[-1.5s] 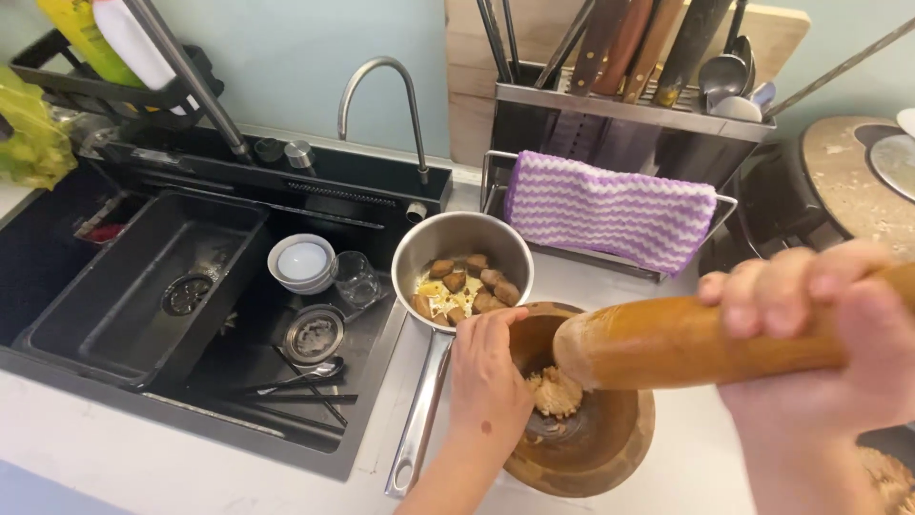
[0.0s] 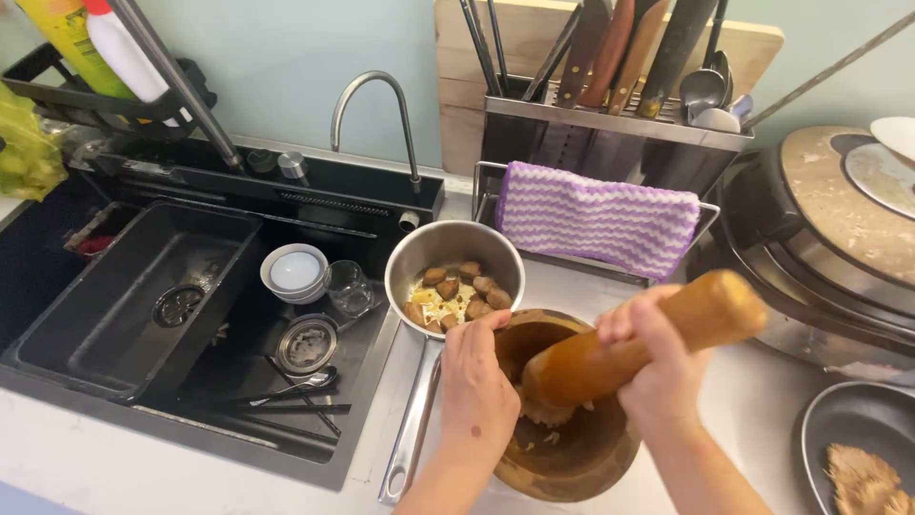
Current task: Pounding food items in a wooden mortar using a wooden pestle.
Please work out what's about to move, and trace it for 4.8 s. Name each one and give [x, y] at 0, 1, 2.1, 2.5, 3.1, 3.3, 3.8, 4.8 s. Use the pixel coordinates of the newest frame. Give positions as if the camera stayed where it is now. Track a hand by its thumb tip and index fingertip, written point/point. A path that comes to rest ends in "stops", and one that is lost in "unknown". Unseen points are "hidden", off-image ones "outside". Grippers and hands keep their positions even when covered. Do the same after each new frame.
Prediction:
wooden pestle: [639, 343] [704, 334] [609, 351] [668, 325] [644, 327] [733, 332] [704, 356] [779, 341]
flattened piece of cooked meat: [549, 411] [549, 411] [549, 411] [549, 411] [549, 411] [549, 411] [549, 411] [570, 419]
left hand: [491, 366]/[504, 318] [484, 367]/[498, 318] [483, 371]/[476, 300] [478, 370]/[472, 299] [476, 373]/[465, 298] [479, 373]/[474, 301] [486, 374]/[491, 308] [551, 446]/[538, 388]
right hand: [667, 303]/[667, 304] [731, 293]/[721, 306] [632, 302]/[630, 309] [658, 292]/[656, 307] [641, 294]/[640, 304] [748, 295]/[736, 323] [729, 324]/[710, 351] [816, 311]/[798, 334]

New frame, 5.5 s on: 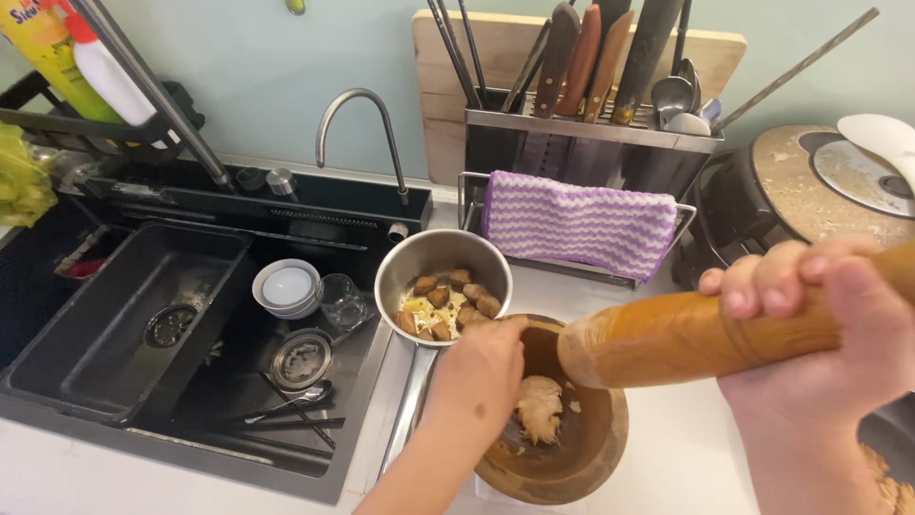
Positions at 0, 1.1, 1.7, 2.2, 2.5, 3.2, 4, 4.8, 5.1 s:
wooden pestle: [743, 328] [625, 340] [635, 315] [684, 318] [649, 330] [591, 362] [664, 333] [695, 304] [627, 336]
left hand: [516, 346]/[521, 324] [477, 372]/[490, 333] [471, 376]/[473, 325] [475, 378]/[471, 324] [474, 376]/[472, 323] [464, 376]/[464, 319] [470, 363]/[471, 324] stops
right hand: [847, 279]/[817, 306] [620, 307]/[618, 313] [637, 281]/[639, 294] [726, 274]/[709, 296] [660, 295]/[655, 303] [593, 325]/[598, 335] [647, 305]/[651, 309] [750, 254]/[734, 284] [619, 305]/[621, 316]

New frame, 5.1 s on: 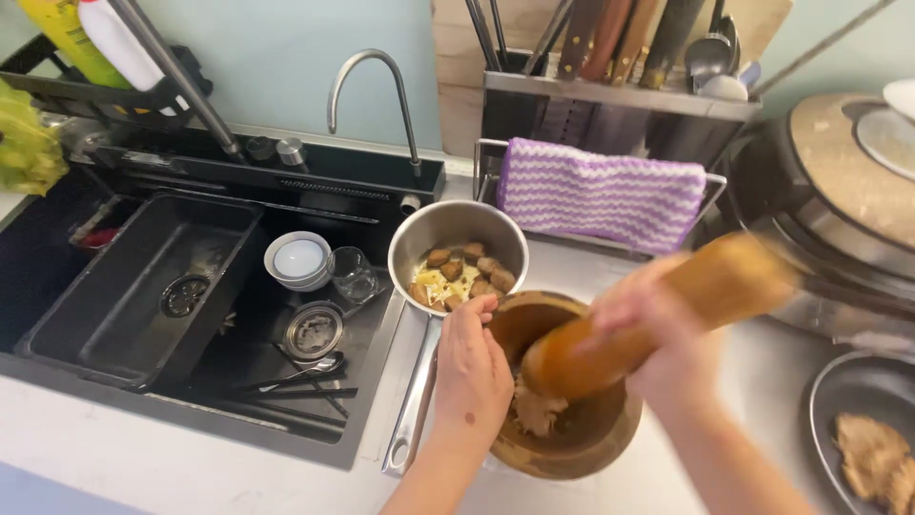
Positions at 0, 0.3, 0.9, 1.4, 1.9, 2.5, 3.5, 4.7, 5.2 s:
wooden pestle: [655, 318] [614, 345] [691, 293] [730, 303] [714, 284] [598, 337] [756, 296] [694, 366] [697, 381]
flattened piece of cooked meat: [538, 408] [538, 408] [538, 408] [538, 408] [538, 408] [538, 408] [480, 421] hidden hidden
left hand: [484, 334]/[487, 300] [482, 333]/[485, 299] [483, 336]/[487, 303] [483, 337]/[487, 302] [478, 332]/[471, 288] [476, 342]/[467, 292] [466, 427]/[454, 415] [488, 322]/[483, 317] [436, 329]/[439, 326]
right hand: [649, 285]/[649, 296] [590, 320]/[605, 313] [681, 266]/[681, 272] [772, 261]/[750, 274] [752, 246]/[738, 259] [576, 314]/[585, 318] [846, 250]/[813, 280] [718, 323]/[709, 346] [703, 348]/[701, 346]

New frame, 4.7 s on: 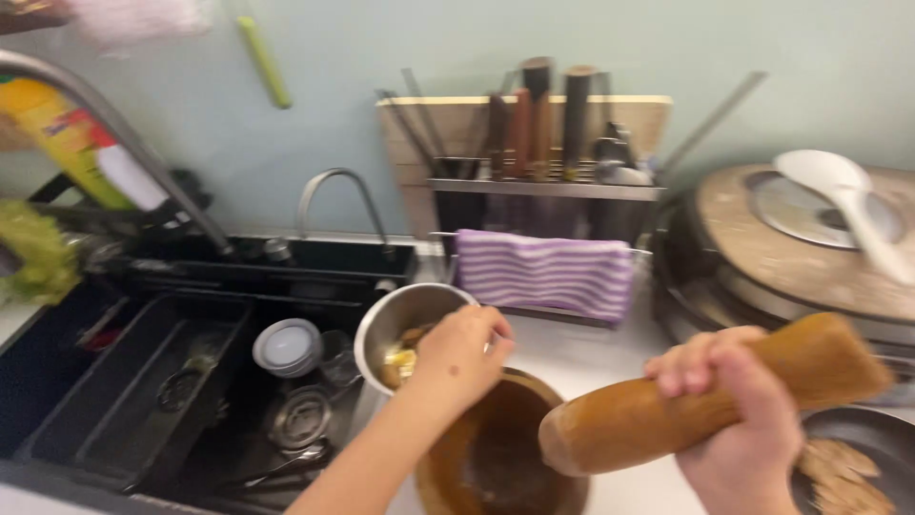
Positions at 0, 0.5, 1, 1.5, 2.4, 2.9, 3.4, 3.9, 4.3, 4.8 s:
wooden pestle: [711, 398] [714, 412] [731, 378] [725, 352] [732, 314] [722, 329] [672, 344] [604, 359] [648, 334] [612, 358]
left hand: [509, 347]/[504, 343] [454, 352]/[457, 350] [523, 409]/[521, 385] [488, 353]/[501, 330] [489, 365]/[506, 335] stops
right hand: [733, 357]/[724, 378] [718, 380]/[717, 378] [785, 339]/[776, 371] [822, 316]/[786, 339] [621, 338]/[624, 347] [610, 343]/[613, 346] [691, 320]/[676, 335] [614, 322]/[612, 325] [604, 324]/[608, 334] [600, 331]/[607, 339]

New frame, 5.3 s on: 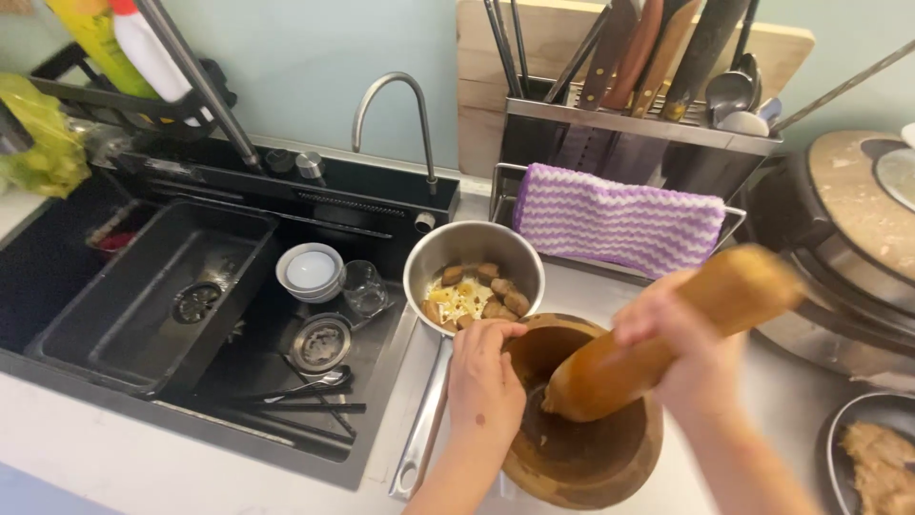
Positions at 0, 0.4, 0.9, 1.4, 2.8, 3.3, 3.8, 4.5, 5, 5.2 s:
wooden pestle: [668, 335] [656, 344] [669, 334] [704, 318] [759, 334] [771, 354] [745, 347] [815, 361] [742, 341] [701, 333]
small chunk of cooked meat: [565, 412] [565, 412] [565, 412] [565, 412] [565, 412] [565, 412] [565, 412] [587, 414] [556, 419] [556, 419]
left hand: [505, 360]/[518, 332] [503, 362]/[517, 336] [503, 361]/[518, 337] [499, 362]/[512, 339] [502, 356]/[521, 345] [502, 358]/[522, 347] [504, 361]/[525, 348] [562, 416]/[555, 410] [519, 370]/[534, 348] [504, 372]/[526, 349]
right hand: [664, 303]/[664, 302] [652, 309]/[658, 311] [668, 296]/[667, 301] [720, 278]/[708, 292] [848, 289]/[812, 318] [834, 323]/[802, 339] [727, 322]/[716, 323] [897, 325]/[864, 347] [728, 314]/[715, 323] [695, 300]/[688, 313]

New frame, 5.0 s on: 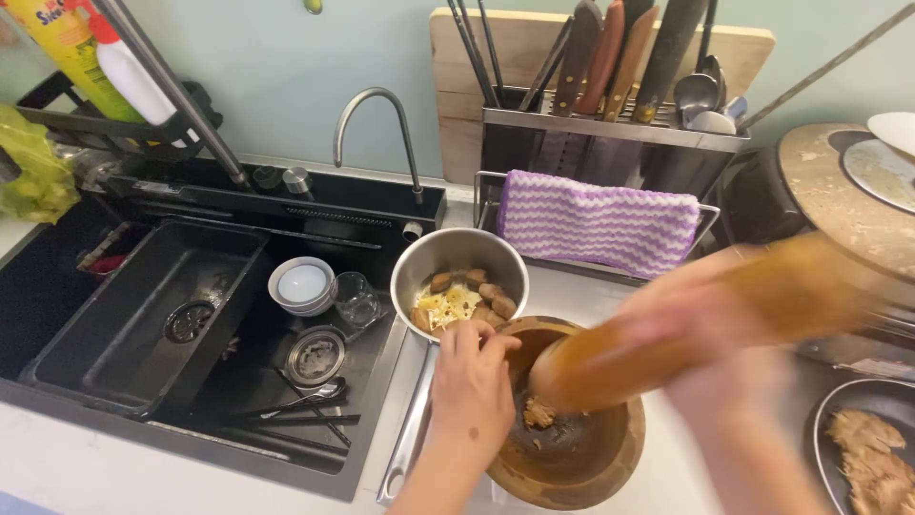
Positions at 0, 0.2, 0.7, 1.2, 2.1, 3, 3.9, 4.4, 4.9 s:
wooden pestle: [701, 326] [664, 321] [681, 312] [703, 308] [718, 308] [699, 317] [655, 325] [591, 357] [600, 324]
left hand: [498, 367]/[512, 345] [485, 370]/[505, 346] [480, 368]/[499, 351] [473, 367]/[484, 349] stops
right hand: [685, 301]/[676, 310] [656, 289]/[651, 302] [685, 275]/[678, 307] [763, 253]/[742, 288] [729, 270]/[713, 293] [712, 279]/[702, 281] [638, 295]/[634, 305] [573, 330]/[583, 324] [575, 301]/[587, 292]

